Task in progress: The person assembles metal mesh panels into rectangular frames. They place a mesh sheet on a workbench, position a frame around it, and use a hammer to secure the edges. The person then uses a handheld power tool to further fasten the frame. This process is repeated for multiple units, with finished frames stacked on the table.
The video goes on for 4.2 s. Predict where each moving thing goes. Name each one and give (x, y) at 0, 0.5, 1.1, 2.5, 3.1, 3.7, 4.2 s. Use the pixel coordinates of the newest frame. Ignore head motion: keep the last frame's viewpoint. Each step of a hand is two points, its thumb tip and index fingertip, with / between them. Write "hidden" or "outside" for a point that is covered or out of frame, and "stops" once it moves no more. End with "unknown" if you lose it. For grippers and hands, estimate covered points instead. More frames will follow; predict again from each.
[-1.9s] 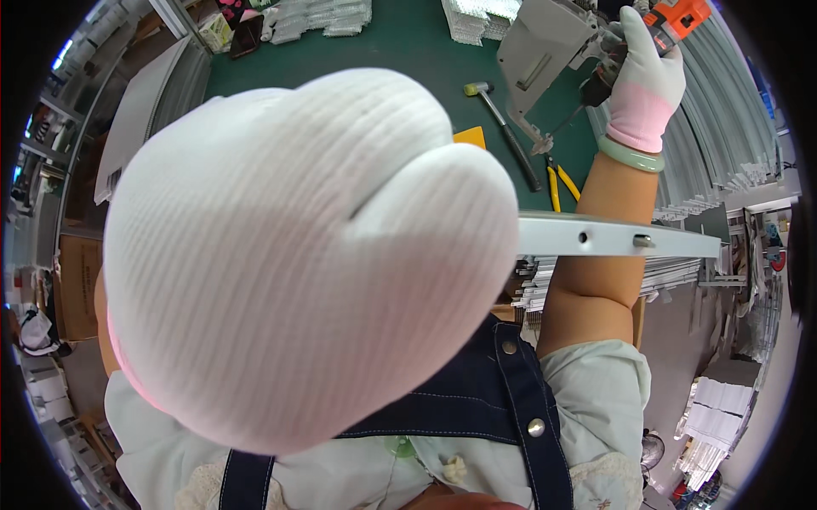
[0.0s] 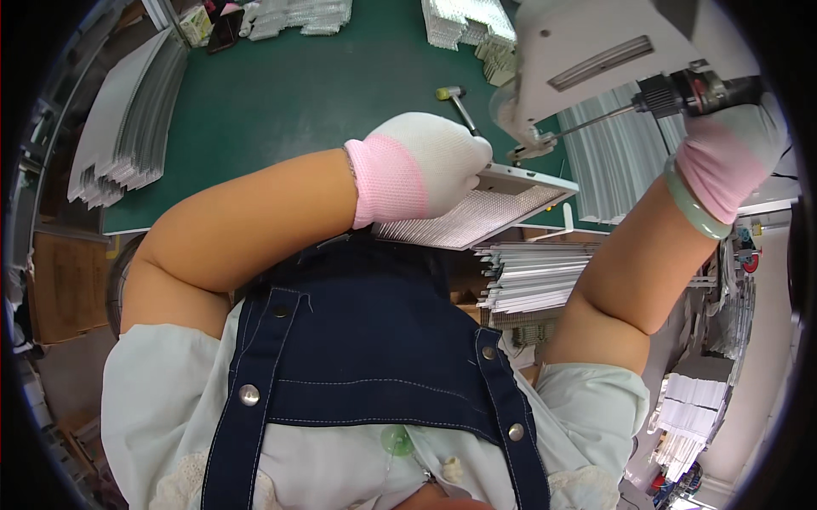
framed metal mesh panel: (475, 212) (474, 211) (481, 219) (306, 85) (281, 91) (274, 76) hidden
orange power screwdriver with gray screw feeder: (638, 66) (652, 67) (633, 63) (674, 25) hidden hidden hidden
hammer with black handle: (465, 116) (465, 116) (465, 116) (465, 116) (466, 95) (445, 106) (445, 106)
left hand: (468, 180)/(454, 169) (462, 171)/(448, 165) (469, 188)/(458, 175) (133, 184)/(137, 169) (236, 188)/(233, 163) (273, 163)/(264, 122) (291, 171)/(289, 136)

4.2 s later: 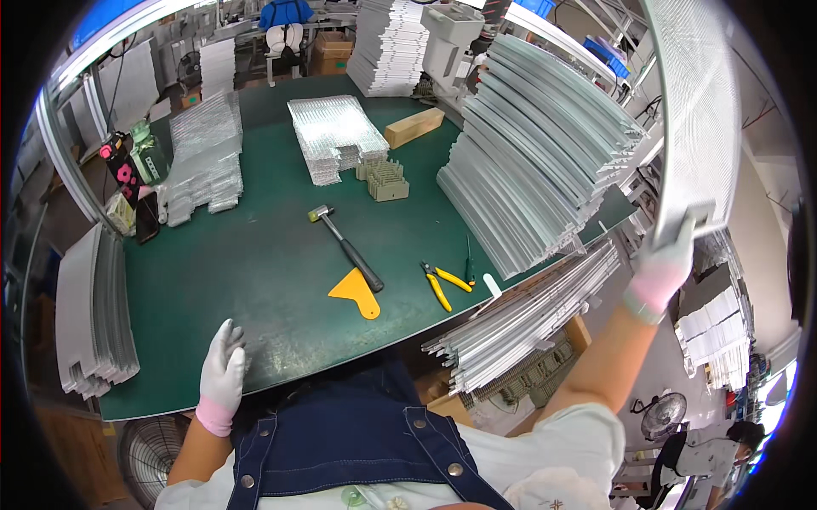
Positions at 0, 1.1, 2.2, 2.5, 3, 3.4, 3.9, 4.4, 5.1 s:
notched metal mesh sheet: hidden (84, 292) (52, 239) (255, 273) (272, 296) stops
see-through coarse mesh sheet: hidden hidden hidden hidden (189, 140) (193, 141) (192, 89) (223, 71) (205, 234)
left hand: (241, 353)/(228, 322) (76, 362)/(62, 358) (33, 332)/(35, 329) (215, 349)/(195, 342) (170, 182)/(166, 177) (181, 180)/(181, 181) (170, 155)/(158, 153) (166, 172)/(174, 165) (177, 259)/(188, 260)
right hand: (672, 219)/(680, 207) (360, 318)/(355, 290) (350, 295)/(342, 273) (317, 290)/(311, 270) (238, 151)/(244, 139) (233, 154)/(247, 139) (239, 112)/(244, 113) (255, 120)/(249, 122) (274, 219)/(278, 220)

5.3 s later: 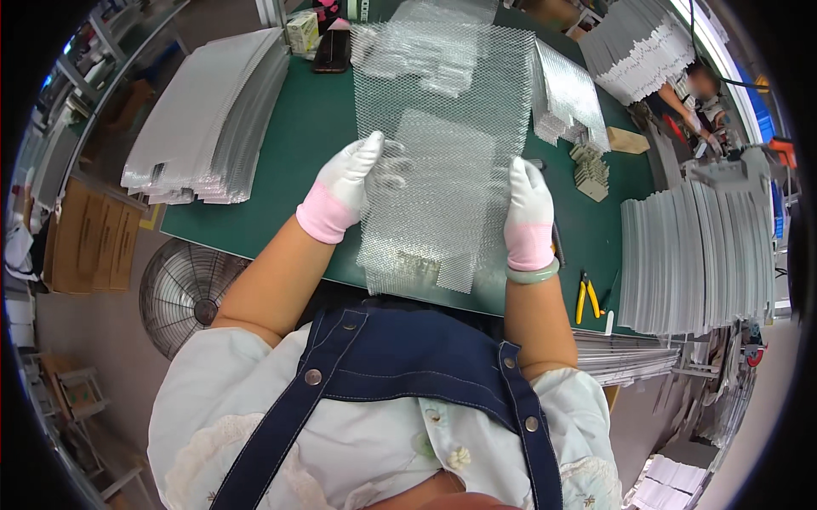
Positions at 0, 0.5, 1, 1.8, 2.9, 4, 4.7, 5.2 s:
see-through coarse mesh sheet: (440, 147) (430, 191) (435, 199) (436, 198) (432, 198) stops
shiny notched metal mesh sheet: hidden hidden hidden hidden hidden (571, 81) (557, 7) (455, 127)
left hand: (375, 133)/(398, 145) (383, 130)/(384, 139) (415, 160)/(387, 144) (403, 163)/(384, 161) (418, 190)/(409, 148) (413, 194)/(404, 149) (402, 197)/(405, 144) (433, 152)/(449, 141)
right hand: (517, 163)/(514, 157) (505, 209)/(495, 210) (471, 231)/(494, 226) (462, 233)/(489, 225) (444, 177)/(475, 147) (558, 97)/(559, 90) (576, 115)/(585, 89) (489, 272)/(508, 238)

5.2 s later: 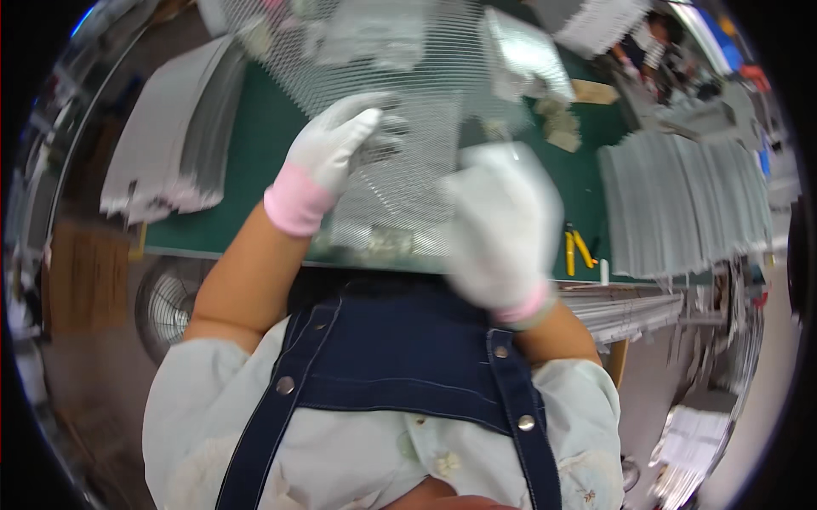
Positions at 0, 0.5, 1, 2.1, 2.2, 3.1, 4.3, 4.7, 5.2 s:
shiny notched metal mesh sheet: (389, 83) (404, 160) (398, 169) (396, 170) (396, 171) (399, 172) (397, 209) (394, 199) (394, 199)
gray plastic latch: hidden hidden hidden hidden hidden hidden (450, 305) (405, 283) (399, 276)
left hand: (374, 111)/(393, 102) (372, 176)/(337, 152) (372, 183)/(341, 176) (369, 213)/(337, 203) (370, 218)/(338, 203) (368, 269)/(363, 240) (377, 297)/(357, 292) (366, 260)/(380, 262) (378, 275)/(384, 278)
right hand: (450, 217)/(460, 175) (436, 218)/(469, 194) (432, 222)/(459, 200) (429, 228)/(459, 203) (430, 229)/(458, 204) (474, 207)/(479, 196) (459, 305)/(446, 295) (414, 286)/(405, 279) (410, 277)/(399, 276)

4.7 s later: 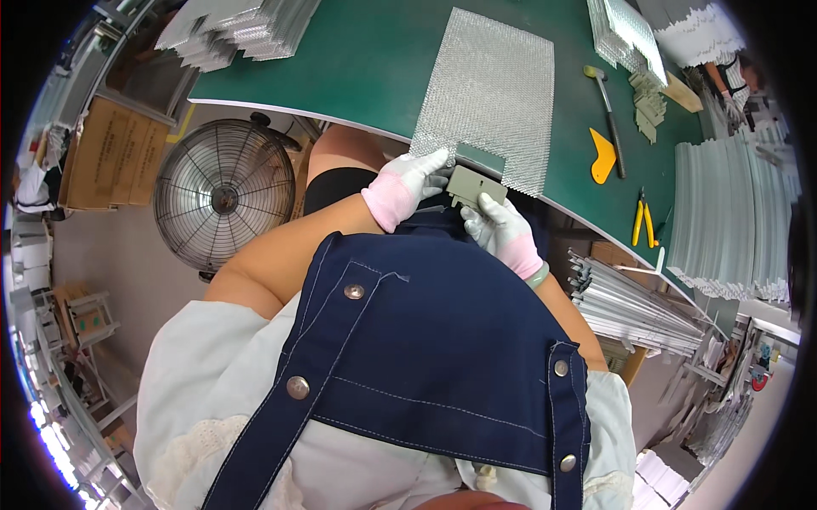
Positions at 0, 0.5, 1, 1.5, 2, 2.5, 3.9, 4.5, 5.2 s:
shiny notched metal mesh sheet: (489, 97) (489, 96) (490, 92) (498, 98) (496, 96) (495, 96) (494, 106) stops
gray plastic latch: (475, 189) (471, 178) (476, 176) (473, 177) (478, 164) (481, 163) (486, 187) (487, 189) (509, 165)
left hand: (442, 150)/(453, 161) (450, 170)/(452, 179) (450, 169)/(452, 179) (474, 131)/(474, 110) (493, 153)/(510, 117) (484, 143)/(510, 116) (509, 174)/(510, 131) (500, 167)/(512, 136) (498, 164)/(519, 130)
right hand: (485, 194)/(475, 186) (485, 182)/(470, 181) (520, 178)/(493, 178) (473, 196)/(457, 207) (481, 163)/(463, 175) (488, 164)/(463, 181) (489, 182)/(472, 200) (490, 189)/(480, 189) (500, 220)/(485, 216)

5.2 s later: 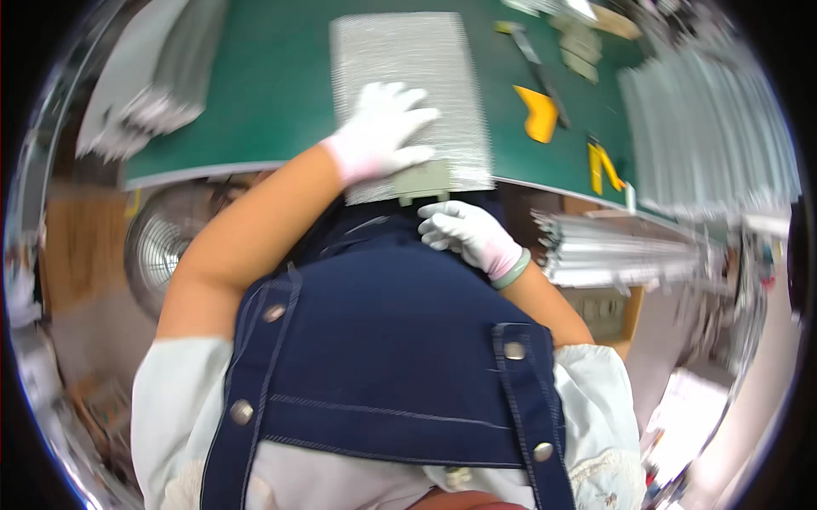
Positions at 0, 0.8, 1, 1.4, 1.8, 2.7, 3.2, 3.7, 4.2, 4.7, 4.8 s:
bendable aluminum frame strip: hidden (615, 266) (582, 236) (422, 250) (421, 253) (413, 234) (411, 238) (408, 237) stops
left hand: (423, 156)/(435, 114) (449, 181)/(467, 128) (511, 256)/(538, 196) (248, 52)/(305, 79) (350, 194)/(351, 184) (347, 165)/(350, 174) (344, 187)/(348, 192) (342, 188)/(351, 195) (333, 195)/(341, 204) (343, 198)/(339, 199) (340, 198)/(338, 202)
right hand: (442, 212)/(428, 210) (598, 265)/(590, 266) (570, 234)/(550, 232) (639, 252)/(647, 230) (494, 193)/(512, 147) (478, 183)/(489, 167) (477, 197)/(473, 198) (479, 188)/(475, 192) (470, 201)/(465, 203) (475, 193)/(470, 196) (476, 191)/(471, 195)

